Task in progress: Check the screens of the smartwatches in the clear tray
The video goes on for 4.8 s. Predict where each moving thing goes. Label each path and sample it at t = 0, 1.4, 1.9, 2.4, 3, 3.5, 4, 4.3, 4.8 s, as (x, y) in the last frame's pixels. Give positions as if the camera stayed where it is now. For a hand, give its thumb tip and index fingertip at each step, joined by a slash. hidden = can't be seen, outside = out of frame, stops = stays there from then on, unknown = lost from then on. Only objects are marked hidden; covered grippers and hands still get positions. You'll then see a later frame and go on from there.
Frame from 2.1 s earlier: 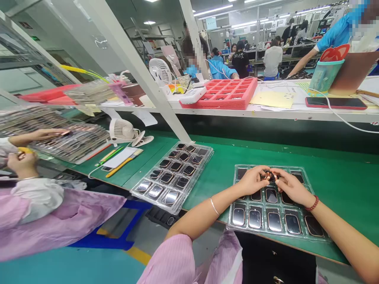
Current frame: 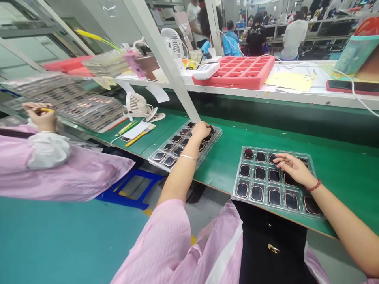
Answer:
rose-gold smartwatch with black screen: (281, 161) (292, 154) (288, 159) (288, 161) (288, 163) stops
rose-gold smartwatch with black screen: (261, 156) (274, 154) (275, 158) (275, 160) stops
left hand: (209, 129)/(209, 129) (275, 155)/(280, 146) (276, 160)/(279, 154) (275, 165)/(281, 158) (277, 163)/(278, 159) (275, 164)/(278, 160) (274, 164)/(278, 161) (275, 164)/(278, 158) (271, 165)/(277, 158)
right hand: (277, 163)/(274, 157) (293, 155)/(289, 145) (288, 160)/(282, 153) (285, 164)/(281, 155) (282, 163)/(280, 160) (282, 164)/(279, 161) (282, 165)/(279, 161) (283, 167)/(280, 159) (285, 169)/(279, 160)

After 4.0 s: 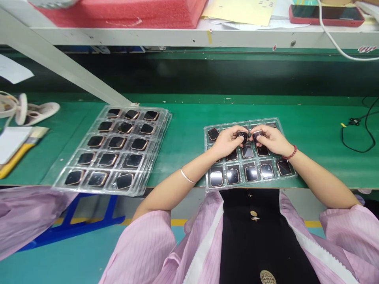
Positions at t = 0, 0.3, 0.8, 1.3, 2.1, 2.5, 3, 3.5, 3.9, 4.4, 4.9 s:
left hand: (244, 140)/(248, 134) (245, 139)/(248, 131) (241, 141)/(247, 131) (244, 130)/(246, 134) (243, 137)/(247, 131) (243, 137)/(246, 132) (244, 138)/(247, 132) stops

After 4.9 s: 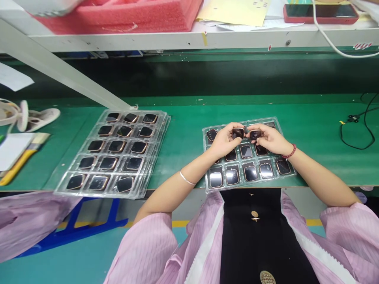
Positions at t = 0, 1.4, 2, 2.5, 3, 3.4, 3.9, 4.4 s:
left hand: (241, 140)/(243, 129) (239, 142)/(243, 128) (243, 141)/(243, 129) (243, 140)/(244, 129) (242, 134)/(244, 121) (245, 140)/(245, 124) (245, 142)/(245, 129) (244, 142)/(244, 130)
right hand: (256, 142)/(247, 131) (257, 141)/(249, 128) (254, 141)/(247, 129) (255, 141)/(248, 131) (255, 136)/(247, 121) (256, 134)/(248, 119) (252, 140)/(245, 130) (252, 140)/(245, 131)

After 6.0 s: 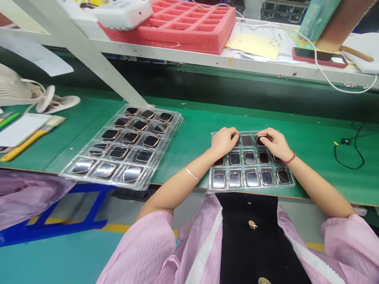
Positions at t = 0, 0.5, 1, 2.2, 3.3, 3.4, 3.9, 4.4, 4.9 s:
rose-gold smartwatch with black screen: hidden hidden (272, 141) (266, 141) (262, 142) (262, 143) (265, 146) stops
left hand: (236, 136)/(238, 137) (236, 137)/(237, 136) (262, 144)/(261, 140) (253, 145)/(254, 138) (250, 145)/(253, 134) (248, 146)/(253, 135) (250, 142)/(253, 140) (252, 147)/(253, 140) (251, 148)/(253, 141)
right hand: (259, 138)/(256, 136) (267, 137)/(264, 138) (270, 143)/(271, 141) (263, 142)/(262, 137) (261, 145)/(256, 135) (261, 147)/(256, 136) (261, 143)/(258, 142) (258, 147)/(256, 143) (258, 148)/(256, 143)

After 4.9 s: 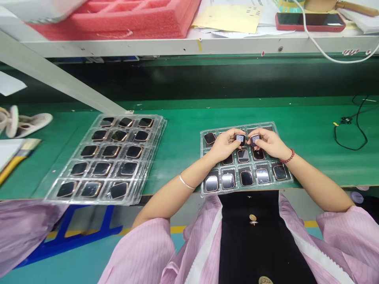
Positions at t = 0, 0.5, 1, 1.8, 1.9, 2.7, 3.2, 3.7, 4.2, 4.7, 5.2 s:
left hand: (243, 143)/(245, 135) (241, 143)/(245, 135) (243, 144)/(244, 135) (242, 141)/(244, 133) (239, 132)/(244, 135) (241, 141)/(244, 132) (241, 140)/(245, 135) (241, 140)/(245, 135) (240, 143)/(243, 133) stops

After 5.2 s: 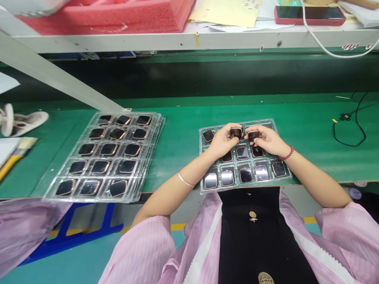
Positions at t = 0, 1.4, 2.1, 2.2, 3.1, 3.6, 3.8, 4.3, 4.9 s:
left hand: (238, 141)/(241, 128) (240, 140)/(242, 129) (241, 140)/(242, 131) (242, 140)/(242, 132) (244, 134)/(242, 135) (243, 135)/(242, 133) (241, 137)/(242, 132) (239, 141)/(242, 131) (238, 141)/(242, 128)

